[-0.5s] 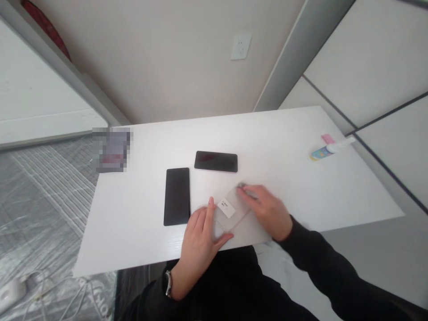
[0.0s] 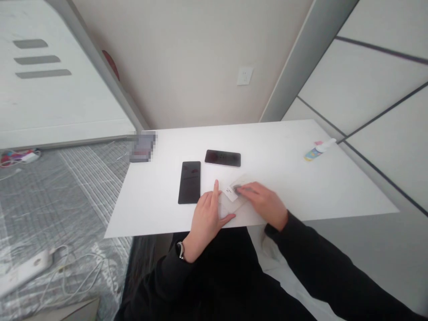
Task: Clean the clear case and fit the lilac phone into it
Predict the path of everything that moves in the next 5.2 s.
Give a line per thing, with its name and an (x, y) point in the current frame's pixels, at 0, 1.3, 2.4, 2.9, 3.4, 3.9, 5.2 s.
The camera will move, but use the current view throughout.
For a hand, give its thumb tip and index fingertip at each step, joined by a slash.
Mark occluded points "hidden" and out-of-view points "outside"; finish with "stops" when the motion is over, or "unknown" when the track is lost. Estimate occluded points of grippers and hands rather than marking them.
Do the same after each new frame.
clear phone case: (237, 193) (237, 183) (236, 180) stops
grey cleaning cloth: (238, 189) (225, 199) (235, 180) (249, 174) (238, 185) (229, 198) (235, 186)
right hand: (235, 202)/(233, 196) (240, 196)/(233, 198) (240, 193)/(232, 185) (251, 192)/(240, 186) (247, 194)/(236, 193) (239, 201)/(230, 203) (250, 194)/(236, 188)

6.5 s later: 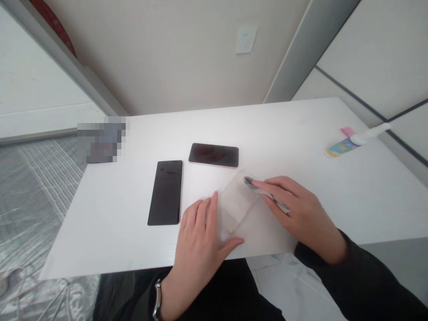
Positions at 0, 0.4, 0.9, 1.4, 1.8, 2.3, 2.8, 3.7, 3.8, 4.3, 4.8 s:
clear phone case: (236, 202) (230, 204) (232, 214) (198, 215) stops
lilac phone: (214, 155) (214, 155) (214, 155) (214, 155) (217, 159) (247, 216) (256, 242) (218, 253) (219, 252) (205, 235) (205, 227)
grey cleaning cloth: (262, 192) (243, 179) (246, 184) (272, 170) (271, 176) (269, 188) (269, 188) (269, 188) (269, 188) (269, 188) (265, 186)
left hand: (242, 235)/(218, 194) (234, 228)/(218, 191) (234, 230)/(221, 193) (210, 246)/(190, 212) (216, 248)/(191, 211) (252, 294)/(207, 218) (221, 269)/(205, 220) (235, 308)/(203, 227) (226, 302)/(203, 227) (198, 256)/(184, 220) (203, 248)/(188, 218)
right hand: (267, 193)/(253, 184) (249, 196)/(233, 192) (249, 201)/(234, 198) (266, 165)/(264, 151) (221, 169)/(218, 145) (268, 241)/(227, 207) (237, 296)/(239, 213) (222, 231)/(215, 253) (223, 231)/(214, 251) (252, 194)/(252, 183) (267, 187)/(264, 183)

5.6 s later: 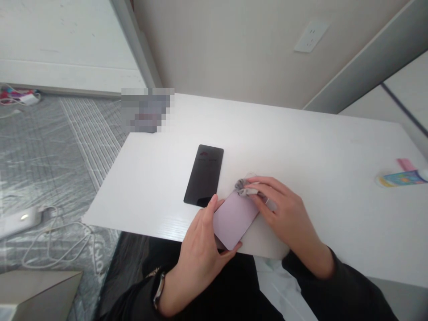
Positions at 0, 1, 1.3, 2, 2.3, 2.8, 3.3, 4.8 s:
lilac phone: (236, 215) (240, 213) (240, 213) (246, 210) (245, 211) (243, 214) (245, 215) (256, 206)
grey cleaning cloth: (246, 189) (258, 202) (263, 198) (233, 230) (236, 233) (254, 215) (261, 207) (243, 220)
left hand: (236, 235)/(215, 195) (234, 236)/(214, 191) (235, 237)/(214, 192) (227, 227)/(216, 193) (227, 228)/(219, 193) (226, 230)/(230, 198) (228, 232)/(239, 202) (229, 223)/(235, 214)
right hand: (248, 200)/(237, 197) (259, 228)/(243, 216) (253, 229)/(244, 209) (233, 264)/(222, 225) (235, 266)/(225, 227) (245, 252)/(237, 217) (259, 232)/(239, 217) (251, 238)/(235, 233)

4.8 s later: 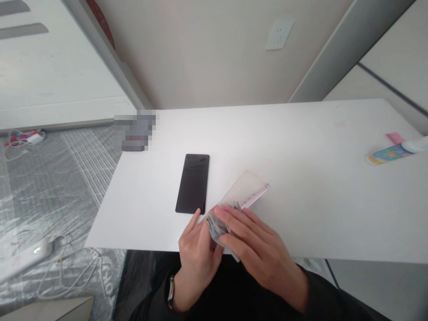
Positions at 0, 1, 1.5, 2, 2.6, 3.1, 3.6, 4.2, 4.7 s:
grey cleaning cloth: (221, 223) (222, 218) (235, 206) (257, 182) (236, 202) (253, 185) (257, 185) (244, 200) (259, 179)
left hand: (219, 227)/(224, 218) (220, 227)/(227, 219) (222, 226)/(228, 218) (222, 224)/(229, 221) stops
right hand: (237, 239)/(223, 237) (249, 242)/(218, 215) (253, 236)/(228, 207) (261, 229)/(237, 199) (255, 236)/(227, 207) (264, 229)/(237, 202) (263, 231)/(233, 204) (262, 233)/(234, 205) (265, 230)/(240, 197)

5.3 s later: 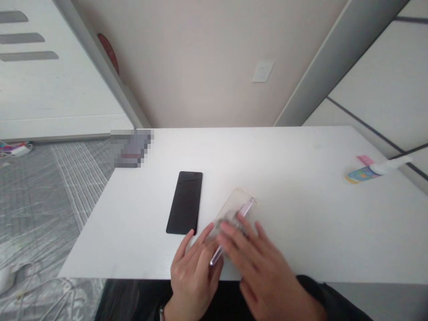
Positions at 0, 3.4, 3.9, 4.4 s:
lilac phone: (233, 231) hidden (250, 237) (248, 240)
grey cleaning cloth: (229, 225) hidden hidden (261, 229)

